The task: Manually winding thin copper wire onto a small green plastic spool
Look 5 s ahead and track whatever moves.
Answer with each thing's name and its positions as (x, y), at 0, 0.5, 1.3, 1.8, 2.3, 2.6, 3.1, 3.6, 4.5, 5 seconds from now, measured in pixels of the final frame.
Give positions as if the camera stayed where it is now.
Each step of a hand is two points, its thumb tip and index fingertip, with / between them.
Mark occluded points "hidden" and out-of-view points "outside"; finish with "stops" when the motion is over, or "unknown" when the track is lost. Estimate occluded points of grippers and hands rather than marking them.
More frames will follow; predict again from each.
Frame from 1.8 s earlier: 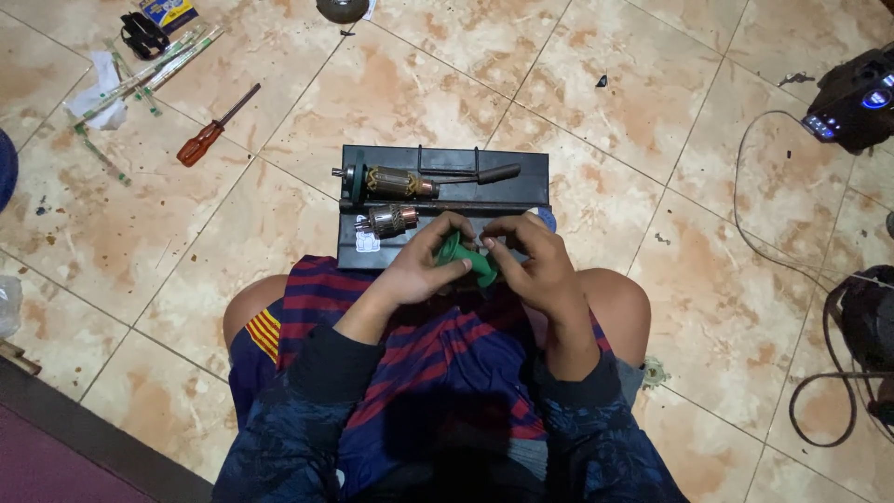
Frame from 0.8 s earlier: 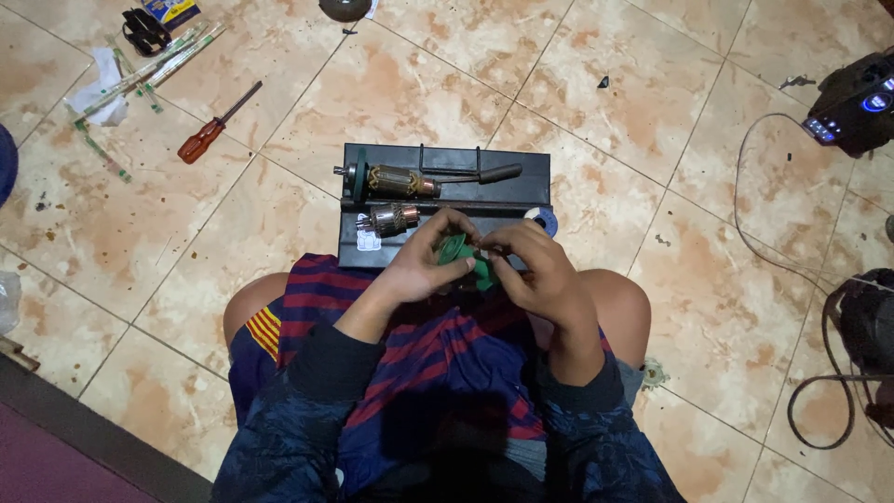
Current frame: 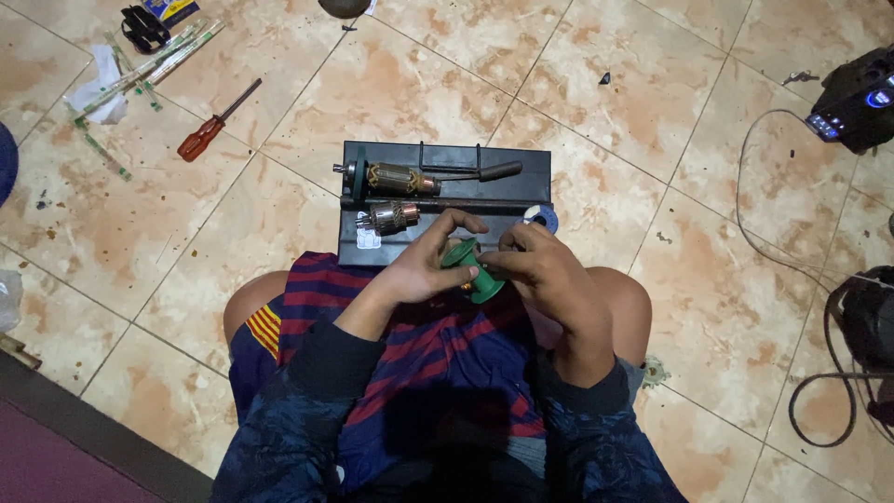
small green plastic spool: (472, 271) (471, 276) (462, 249) (473, 236) (468, 231) (466, 230) (467, 248) (472, 251) (461, 238) (462, 234)
left hand: (471, 271)/(474, 230) (467, 275)/(476, 233) (474, 259)/(468, 215) (474, 244)/(471, 229) (466, 240)/(462, 214) (469, 242)/(458, 213) (475, 249)/(475, 221) (475, 251)/(465, 222) (469, 253)/(459, 218) (467, 247)/(451, 211)
right hand: (499, 264)/(482, 265) (492, 266)/(484, 261) (486, 251)/(481, 245) (488, 243)/(486, 243) (491, 252)/(475, 243) (489, 251)/(471, 242) (491, 245)/(482, 244) (496, 241)/(487, 239) (491, 253)/(477, 249) (483, 245)/(474, 237)

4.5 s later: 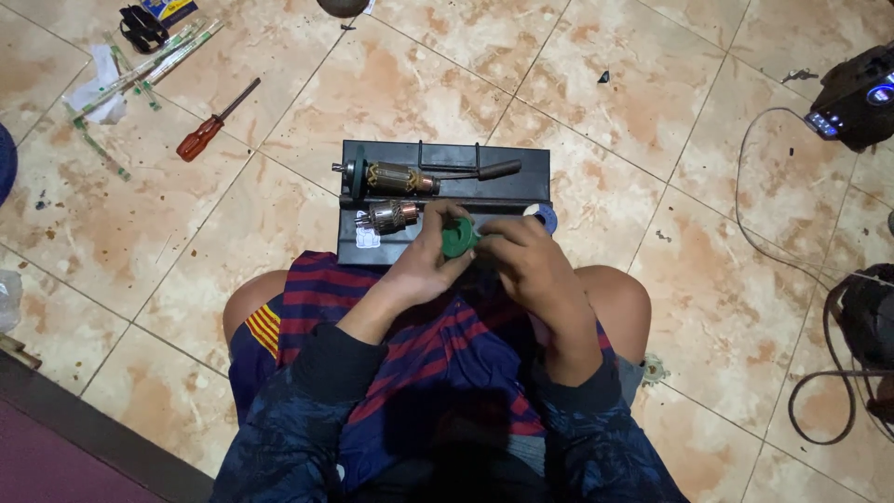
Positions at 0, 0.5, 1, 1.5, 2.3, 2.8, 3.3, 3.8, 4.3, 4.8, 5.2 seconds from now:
small green plastic spool: (460, 238) (461, 233) (462, 234) (463, 236) (461, 240) (468, 250) (473, 243) (468, 226) (488, 267) (470, 229) (481, 240)
left hand: (468, 252)/(457, 217) (466, 246)/(450, 211) (469, 252)/(451, 208) (466, 252)/(457, 213) (462, 249)/(463, 216) (468, 256)/(465, 227) (462, 250)/(445, 212) (467, 234)/(465, 200) (477, 270)/(490, 232) (469, 242)/(460, 207) (463, 259)/(480, 236)
right hand: (489, 253)/(476, 248) (482, 244)/(472, 236) (482, 244)/(476, 237) (486, 244)/(477, 241) (481, 245)/(474, 241) (484, 238)/(480, 240) (490, 239)/(485, 239) (476, 267)/(475, 265) (497, 249)/(493, 250) (472, 252)/(471, 234) (483, 262)/(478, 253)

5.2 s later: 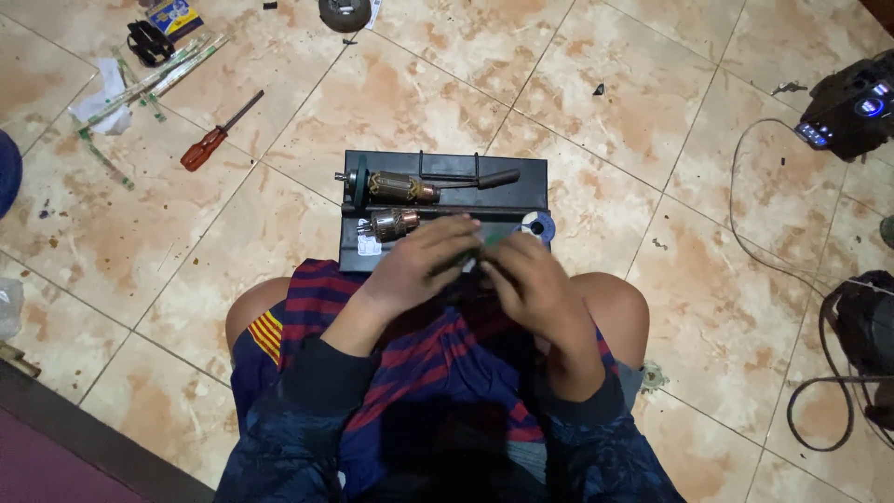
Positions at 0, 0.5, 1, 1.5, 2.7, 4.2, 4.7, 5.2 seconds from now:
small green plastic spool: (482, 245) (462, 222) (490, 265) (474, 264) (466, 260) (454, 233) (438, 212) (456, 239)
left hand: (464, 263)/(481, 240) (459, 239)/(447, 202) (474, 274)/(476, 237) (462, 269)/(478, 240) (448, 270)/(454, 220) (443, 249)/(439, 203) (431, 227)/(423, 184) (439, 248)/(443, 205)
right hand: (484, 266)/(479, 257) (461, 263)/(456, 274) (499, 237)/(493, 240) (494, 254)/(489, 246) (489, 236)/(481, 236) (486, 239)/(480, 238) (478, 256)/(471, 253) (487, 237)/(480, 239)

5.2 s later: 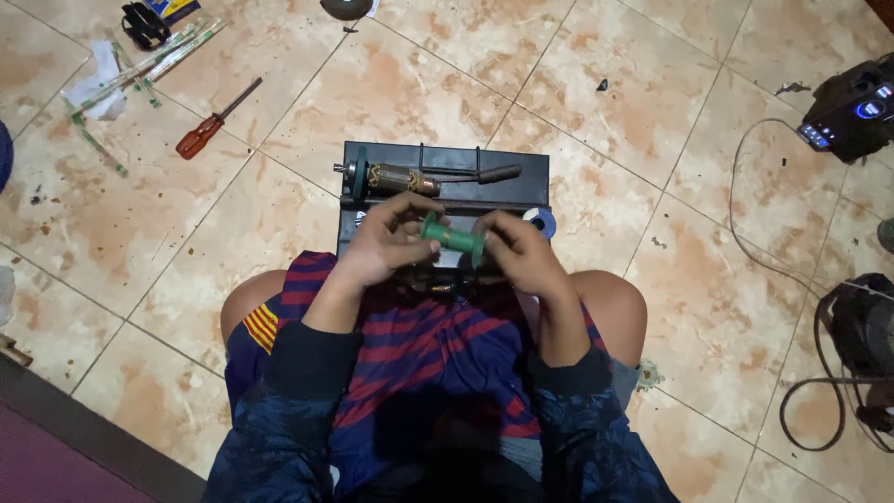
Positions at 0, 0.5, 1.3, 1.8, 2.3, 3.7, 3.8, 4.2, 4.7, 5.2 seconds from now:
small green plastic spool: (454, 239) (458, 252) (461, 225) (461, 244) (456, 221) (454, 222) (455, 220) (449, 280) (455, 275) (452, 260)
left hand: (438, 249)/(442, 206) (441, 273)/(446, 232) (456, 245)/(440, 243) (456, 245)/(442, 225) (449, 243)/(438, 207) (450, 251)/(439, 208) (448, 243)/(434, 204) (444, 285)/(459, 252) (444, 285)/(452, 249) (443, 282)/(445, 242)
right hand: (485, 237)/(478, 240) (491, 238)/(485, 235) (483, 239)/(475, 216) (466, 262)/(463, 238) (454, 256)/(457, 224) (472, 258)/(469, 251) (468, 263)/(464, 255) (492, 259)/(489, 270) (500, 254)/(494, 251) (501, 253)/(495, 255)

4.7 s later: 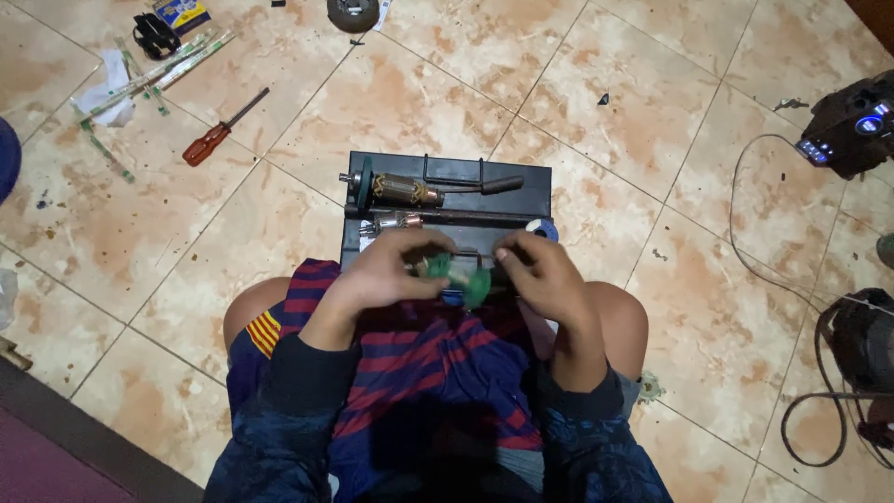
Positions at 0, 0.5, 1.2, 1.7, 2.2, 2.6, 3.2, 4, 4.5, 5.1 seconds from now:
small green plastic spool: (458, 277) (455, 261) (451, 230) (446, 226) (479, 255) (476, 250) (472, 281) (463, 230) (461, 231) (452, 210)
left hand: (446, 287)/(455, 250) (446, 283)/(448, 244) (437, 245)/(432, 215) (445, 254)/(435, 219) (476, 265)/(482, 242) (473, 243)/(484, 236) (455, 290)/(469, 251) (443, 259)/(451, 216) (444, 261)/(437, 204) (439, 241)/(421, 194)
right hand: (502, 257)/(497, 254) (504, 256)/(498, 258) (489, 271)/(481, 276) (484, 270)/(478, 284) (494, 237)/(485, 237) (506, 230)/(488, 232) (478, 251)/(469, 268) (459, 278)/(455, 268) (458, 276)/(449, 276) (461, 272)/(455, 267)

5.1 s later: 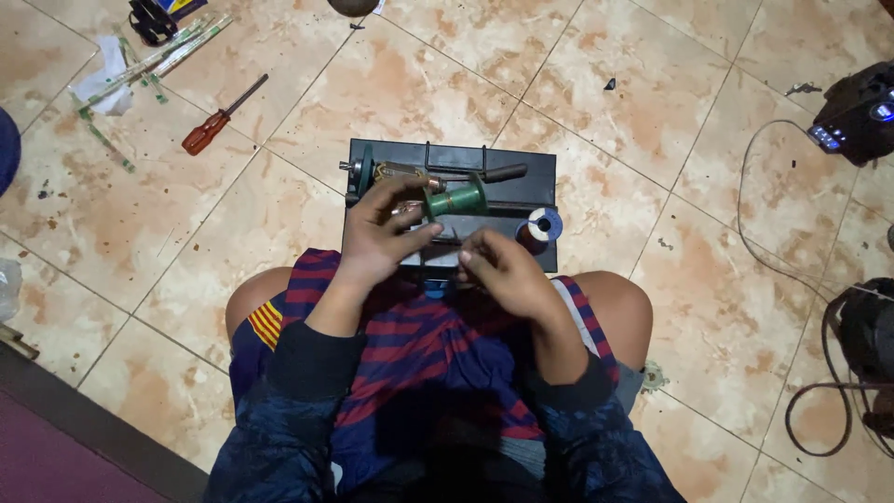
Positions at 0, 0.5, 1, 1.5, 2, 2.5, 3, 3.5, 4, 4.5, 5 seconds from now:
small green plastic spool: (454, 200) (454, 220) (466, 269) (468, 264) (471, 276) (469, 269) (459, 269) (467, 260) (462, 254) (466, 257) (451, 247)
left hand: (441, 231)/(423, 184) (431, 249)/(424, 194) (429, 281)/(443, 233) (436, 273)/(449, 227) (439, 285)/(455, 239) (443, 276)/(456, 232) (426, 269)/(440, 237) (441, 263)/(450, 223) (440, 260)/(449, 223) (437, 258)/(449, 224) (428, 251)/(437, 219)
right hand: (463, 263)/(458, 257) (465, 265)/(457, 269) (483, 240)/(476, 242) (500, 239)/(491, 238) (504, 237)/(494, 237) (509, 237)/(503, 240) (499, 237)/(490, 234) (501, 238)/(491, 241) (506, 231)/(499, 233) (501, 235)/(494, 236) (500, 241)/(493, 245)

